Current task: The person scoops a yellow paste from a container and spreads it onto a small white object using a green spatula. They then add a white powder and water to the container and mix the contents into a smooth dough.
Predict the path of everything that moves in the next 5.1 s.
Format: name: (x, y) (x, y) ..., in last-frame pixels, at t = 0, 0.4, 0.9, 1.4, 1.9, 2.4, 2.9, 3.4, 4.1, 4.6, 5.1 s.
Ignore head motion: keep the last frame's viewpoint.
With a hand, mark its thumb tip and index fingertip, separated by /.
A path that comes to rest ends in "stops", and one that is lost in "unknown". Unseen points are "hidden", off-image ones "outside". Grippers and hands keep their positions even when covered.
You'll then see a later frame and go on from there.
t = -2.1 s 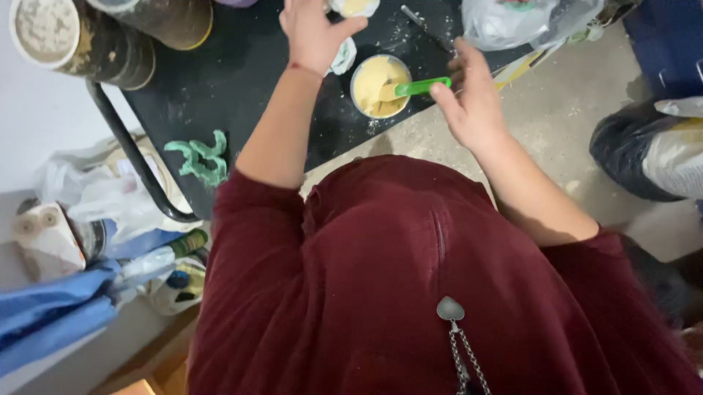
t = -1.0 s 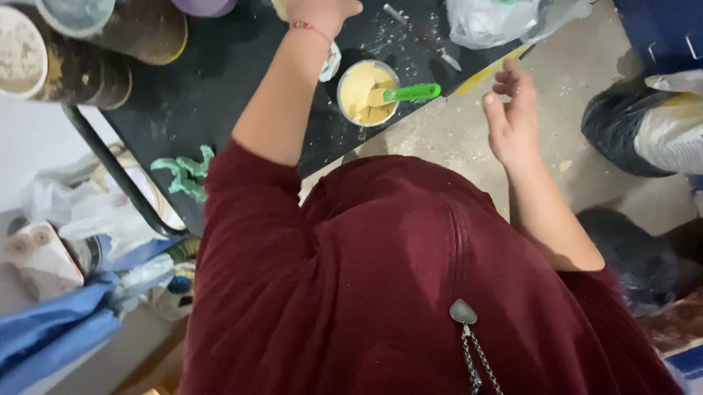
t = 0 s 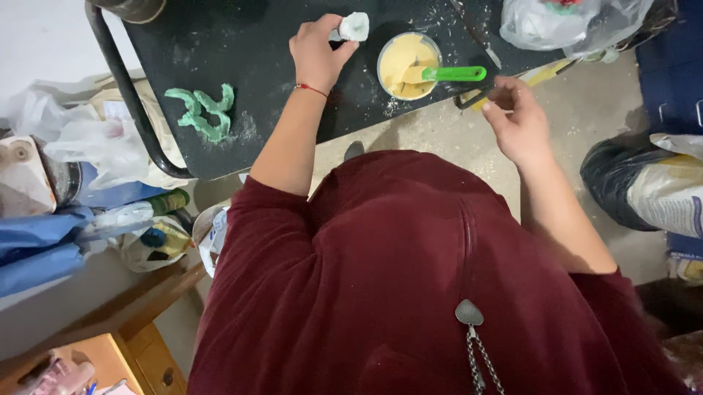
white dental impression tray: (353, 27) (419, 98) (446, 103) (373, 70) (362, 81) (377, 79) (369, 73) (334, 70) (406, 84) (415, 87) (409, 90)
green spatula: (446, 74) (446, 74) (446, 74) (446, 74) (445, 61) (446, 79) (430, 81) (439, 87) (466, 106) (488, 105) (495, 102)
left hand: (353, 43)/(346, 28) (412, 103)/(406, 75) (437, 107)/(436, 78) (385, 86)/(365, 55) (376, 100)/(356, 71) (389, 99)/(377, 73) (378, 90)/(365, 63) (351, 87)/(331, 61) (415, 104)/(405, 62) (421, 108)/(412, 64) (415, 107)/(405, 67)
right hand: (487, 105)/(497, 84) (454, 138)/(448, 96) (467, 108)/(474, 79) (519, 75)/(520, 59) (452, 67)/(446, 58) (468, 68)/(458, 71) (443, 86)/(441, 76) (467, 83)/(455, 83) (481, 126)/(493, 107) (496, 123)/(505, 101) (502, 119)/(511, 101)

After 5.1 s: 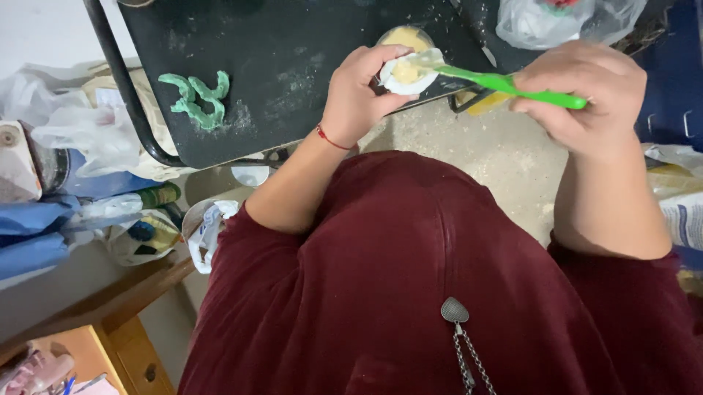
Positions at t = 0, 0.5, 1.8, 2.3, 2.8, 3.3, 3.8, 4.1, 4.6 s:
white dental impression tray: (410, 71) (342, 47) (391, 81) (390, 77) (390, 83) (391, 84) (386, 75) (392, 86) (394, 82)
green spatula: (497, 82) (477, 64) (439, 57) stops
left hand: (414, 93)/(406, 51) (355, 70)/(336, 39) (396, 98)/(383, 71) stops
right hand: (502, 104)/(511, 85) (480, 75)/(491, 61) (445, 54)/(449, 47) (447, 57)/(450, 51) stops

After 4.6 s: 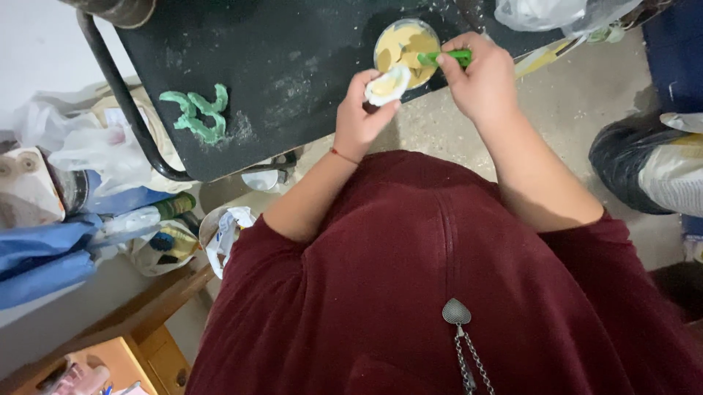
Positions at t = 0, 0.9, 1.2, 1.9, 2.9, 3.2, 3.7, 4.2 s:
white dental impression tray: (388, 84) (387, 80) (392, 86) (390, 83) (392, 82) (390, 84) (372, 68) (363, 64)
green spatula: (432, 58) (432, 53) (431, 57) (431, 59) (431, 58) (432, 61) (430, 54) (443, 70)
left hand: (395, 102)/(381, 75) (396, 107)/(381, 77) (396, 102)/(382, 74) (395, 100)/(381, 72) (397, 100)/(381, 73) (396, 102)/(382, 75) (381, 93)/(363, 65) (374, 80)/(359, 62)
right hand: (443, 55)/(447, 48) (444, 56)/(446, 49) (444, 54)/(447, 48) (443, 54)/(446, 48) (444, 56)/(447, 49) (444, 57)/(447, 49) (439, 59)/(441, 52) (463, 57)/(459, 62)

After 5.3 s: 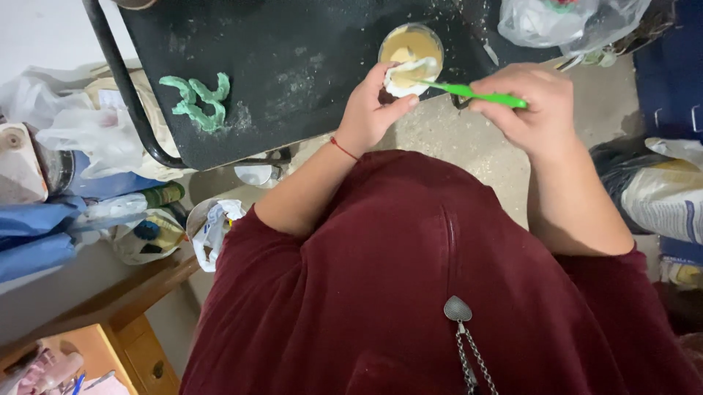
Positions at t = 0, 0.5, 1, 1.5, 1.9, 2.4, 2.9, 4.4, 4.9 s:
white dental impression tray: (410, 77) (403, 76) (393, 82) (395, 85) (393, 82) (398, 84) (391, 77) (393, 74) (397, 82)
green spatula: (464, 91) (489, 73) (445, 52) (440, 53) (440, 54) (441, 55) (440, 51) (441, 52) (441, 57)
left hand: (414, 99)/(406, 70) (408, 97)/(397, 68) (400, 101)/(387, 78) (400, 101)/(386, 75) (399, 99)/(384, 74) stops
right hand: (471, 104)/(479, 90) (500, 83)/(508, 70) (447, 50)/(449, 48) stops

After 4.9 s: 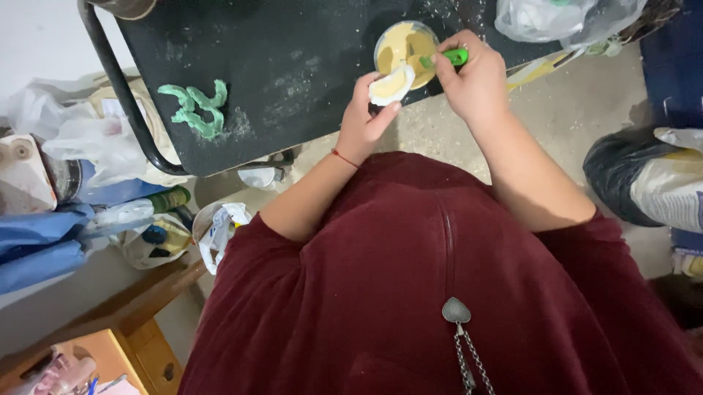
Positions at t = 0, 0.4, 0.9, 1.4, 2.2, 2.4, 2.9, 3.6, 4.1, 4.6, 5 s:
white dental impression tray: (391, 84) (391, 83) (387, 77) (389, 79) (384, 74) (386, 74) (392, 79) (386, 73) (388, 77) (374, 65) (373, 62)
left hand: (396, 102)/(381, 72) (395, 101)/(381, 70) (394, 100)/(380, 71) (392, 98)/(377, 70) (392, 98)/(376, 68) (393, 98)/(378, 70) (395, 97)/(380, 68) (394, 97)/(379, 67) (392, 96)/(377, 68) (382, 86)/(367, 60) (385, 84)/(371, 58)

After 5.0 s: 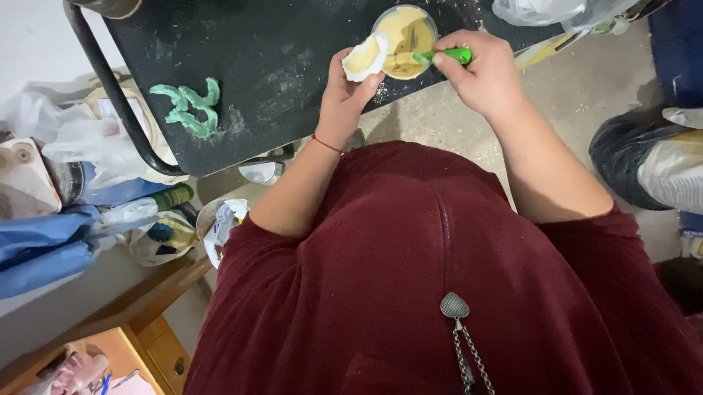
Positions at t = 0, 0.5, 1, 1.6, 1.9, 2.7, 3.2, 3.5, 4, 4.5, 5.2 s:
white dental impression tray: (365, 57) (361, 59) (356, 58) (361, 55) (392, 64) (399, 66) (395, 68) (381, 58) (360, 1) outside outside
green spatula: (429, 57) (441, 51) (434, 66) (460, 48) (464, 84) (480, 80) (487, 68) (505, 28) (430, 51) (440, 38) (437, 29)
round plastic container of yellow paste: (404, 42) (404, 42) (404, 42) (404, 42) (404, 42) (404, 42) (404, 42) (404, 42) (404, 42) (404, 42) (404, 69)
left hand: (377, 79)/(363, 53) (369, 80)/(356, 57) (365, 76)/(353, 54) (371, 78)/(353, 48) (396, 91)/(385, 60) (403, 90)/(395, 62) (399, 90)/(390, 60) (385, 82)/(373, 52) (366, 17)/outside outside (380, 18)/(417, 28)
right hand: (436, 55)/(436, 50) (458, 45)/(456, 44) (447, 64)/(443, 59) (487, 47)/(487, 36) (467, 103)/(477, 83) (485, 99)/(489, 75) (487, 87)/(493, 66) (520, 40)/(526, 24) (442, 40)/(446, 16) (454, 19)/(444, 22) (453, 14)/(443, 8)

